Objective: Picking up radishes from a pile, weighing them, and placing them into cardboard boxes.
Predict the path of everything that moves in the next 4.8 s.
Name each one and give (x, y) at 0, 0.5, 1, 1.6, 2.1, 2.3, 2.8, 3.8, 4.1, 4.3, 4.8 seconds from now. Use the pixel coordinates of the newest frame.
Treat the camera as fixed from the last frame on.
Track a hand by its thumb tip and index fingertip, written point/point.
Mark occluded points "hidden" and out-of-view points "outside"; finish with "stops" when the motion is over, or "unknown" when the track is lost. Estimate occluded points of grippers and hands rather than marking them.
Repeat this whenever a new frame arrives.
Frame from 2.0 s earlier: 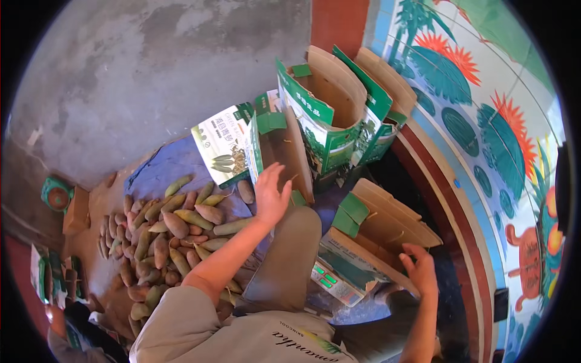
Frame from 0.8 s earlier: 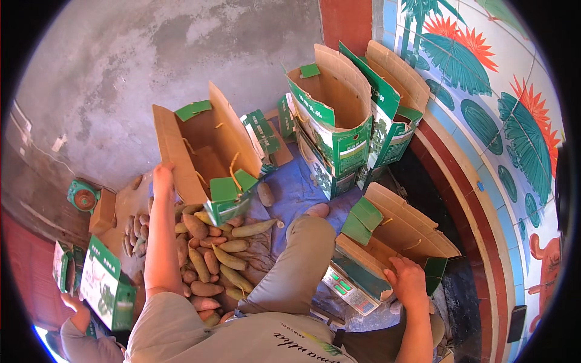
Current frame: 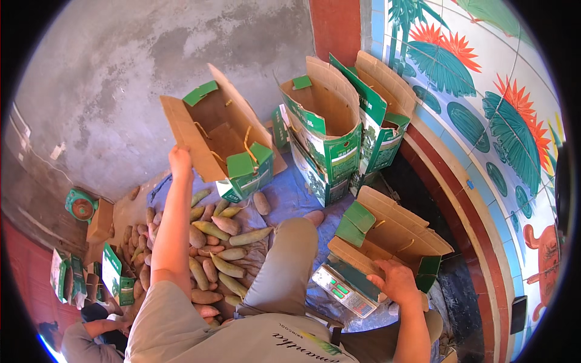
green and white radish carton: (225, 138) (239, 134) (260, 152) (267, 181) stops
plump brownish radish: (261, 202) (261, 202) hidden hidden hidden hidden hidden (258, 249) (320, 216) stops
left hand: (188, 146)/(192, 142) (234, 129)/(233, 131) (285, 143)/(278, 143) (280, 180)/(280, 183) (319, 213)/(323, 205) (332, 252)/(346, 234) (342, 250)/(352, 245) (264, 250)/(264, 248) (253, 214)/(253, 212) (272, 185)/(273, 181) (313, 218)/(313, 217)
right hand: (370, 278)/(380, 264) (367, 283)/(378, 265) (366, 286)/(376, 264) (366, 287)/(377, 269) (371, 290)/(378, 269) (381, 286)/(384, 270) (398, 282)/(393, 273) (395, 279)/(395, 265) (394, 282)/(395, 267) (390, 288)/(392, 271) (390, 295)/(393, 275)

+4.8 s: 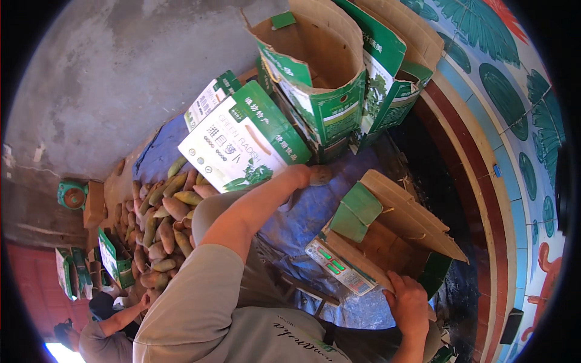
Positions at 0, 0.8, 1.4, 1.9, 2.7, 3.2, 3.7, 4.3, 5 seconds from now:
open green carton with brown flaps: (392, 240) (387, 242) (394, 244) (399, 238) (400, 243) (401, 242) (402, 235) (389, 230) (379, 233)
plump brownish radish: (318, 175) (317, 188) (307, 208) (292, 170) (386, 229) (372, 233) (375, 220) (375, 220) hidden
left hand: (305, 182)/(305, 180) (309, 202)/(309, 178) (315, 209)/(304, 205) (290, 169)/(288, 173) (387, 237)/(377, 216) (369, 246)/(358, 228) (380, 234)/(385, 222) (207, 207)/(206, 204) (220, 259)/(217, 242)
right hand: (388, 296)/(395, 275) (394, 296)/(393, 270) (387, 298)/(396, 278) (389, 285)/(398, 277) (393, 276)/(390, 270) (392, 276)/(390, 270) (397, 274)/(397, 271) (390, 268)/(392, 253) (405, 271)/(406, 263)

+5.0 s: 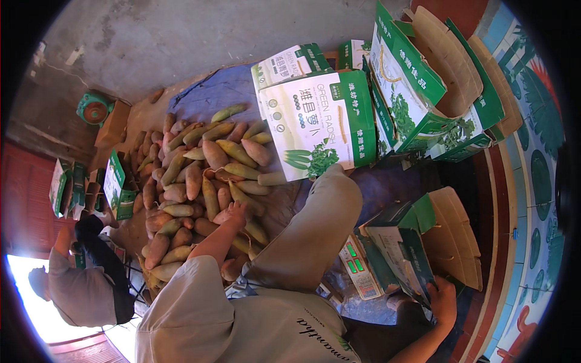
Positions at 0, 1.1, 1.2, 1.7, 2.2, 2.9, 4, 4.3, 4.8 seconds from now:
open green carton with brown flaps: (422, 247) (429, 249) (430, 250) (431, 258) (433, 261) (434, 256) (423, 253) (422, 250) (420, 248)
large reddish radish: (227, 215) (225, 201) (226, 199) (368, 159) (430, 244) (416, 259) hidden hidden hidden
left hand: (244, 221)/(246, 203) (249, 213)/(235, 195) (249, 208)/(235, 191) (348, 163)/(328, 121) (424, 245)/(434, 213) (425, 239)/(439, 226) (259, 235)/(263, 225) (264, 239)/(269, 228) (262, 217)/(264, 205)
right hand: (432, 286)/(435, 280) (417, 284)/(417, 279) (416, 284)/(416, 279) (406, 282)/(409, 278) (412, 277)/(411, 274) (414, 273)/(414, 273) (421, 279)/(423, 275) (423, 279)/(425, 275) (427, 278)/(428, 273)

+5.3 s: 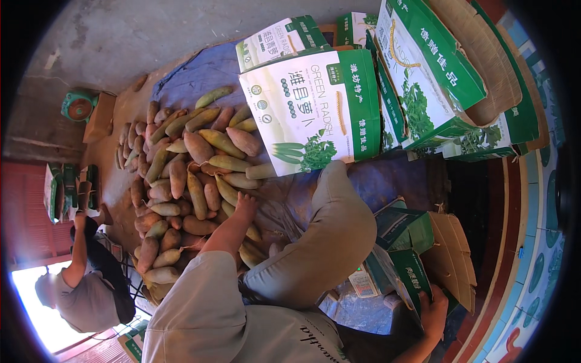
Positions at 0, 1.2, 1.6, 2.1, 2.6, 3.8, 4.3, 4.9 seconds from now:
open green carton with brown flaps: (425, 263) (428, 268) (433, 273) (432, 274) (432, 274) (431, 265) (429, 265) (427, 265)
long curved green radish: (230, 192) (266, 207) (256, 188) (351, 140) (431, 244) (428, 263) stops
left hand: (255, 210)/(258, 204) (270, 207)/(269, 191) (260, 198)/(256, 184) (299, 163)/(298, 139) (434, 254)/(434, 233) (248, 237)/(252, 228) (254, 248)/(261, 240) (245, 264)/(250, 258)
right hand: (426, 294)/(428, 286) (418, 296)/(422, 288) (410, 297)/(414, 294) (411, 293)/(411, 286) (413, 291)/(412, 284) (422, 297)/(423, 289) (428, 293)/(429, 286) (430, 290)/(432, 282)

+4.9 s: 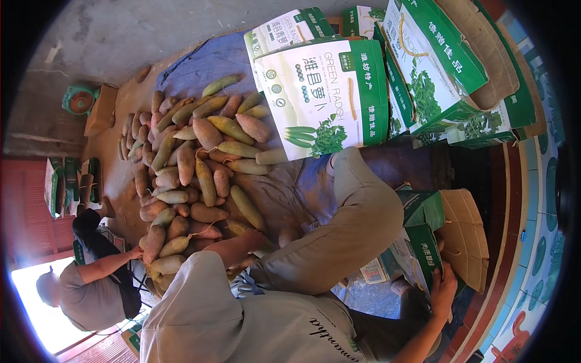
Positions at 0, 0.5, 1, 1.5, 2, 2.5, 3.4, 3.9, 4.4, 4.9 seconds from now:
open green carton with brown flaps: (436, 245) (435, 242) (441, 245) (444, 252) (442, 255) (444, 251) (445, 250) (438, 245) (434, 245) (434, 243)
thick green radish: (247, 234) (253, 240) (268, 240) (279, 204) (385, 151) (468, 280) hidden hidden hidden hidden
left hand: (253, 252)/(258, 245) (258, 248)/(258, 241) (275, 222)/(266, 227) (266, 182)/(260, 184) (325, 100)/(332, 121) (470, 231)/(463, 238) (319, 148)/(316, 147) (253, 215)/(251, 207) (249, 234)/(246, 221) (256, 211)/(238, 203)
right hand: (440, 270)/(442, 262) (439, 268)/(440, 260) (433, 272)/(436, 265) (427, 271)/(429, 266) (426, 268)/(428, 264) (422, 269)/(427, 265) (428, 272)/(431, 263) (435, 272)/(439, 262) (439, 269)/(442, 258) (441, 269)/(443, 258)

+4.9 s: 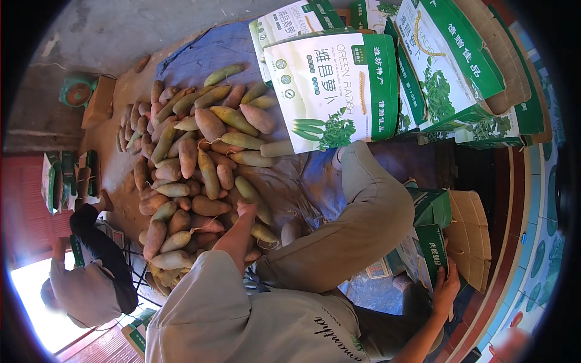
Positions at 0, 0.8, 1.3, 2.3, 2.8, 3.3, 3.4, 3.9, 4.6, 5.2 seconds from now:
open green carton with brown flaps: (441, 243) (443, 243) (449, 252) (451, 258) (447, 250) (443, 246) (443, 247) (445, 246) (446, 246) (447, 259)
slender green radish: (253, 200) (271, 189) (302, 155) (445, 272) stops
short tapered green radish: (262, 232) (262, 232) (262, 232) (262, 232) (262, 232) (262, 232) (262, 232) (258, 231) (258, 234) (315, 163)
left hand: (262, 204)/(243, 195) (281, 194)/(280, 197) (297, 175)/(294, 171) (445, 245)/(461, 236) (286, 168)/(291, 157) (254, 232)/(263, 219) (259, 236)/(269, 224) (260, 233)/(264, 223) (253, 239)/(251, 228) (280, 162)/(266, 141)
right hand: (447, 270)/(450, 259) (445, 267)/(449, 256) (431, 276)/(440, 265) (417, 276)/(428, 269) (425, 276)/(434, 266) (433, 277)/(442, 264) (435, 278)/(443, 265) (439, 277)/(444, 265) (437, 276)/(444, 265) (414, 280)/(426, 267)

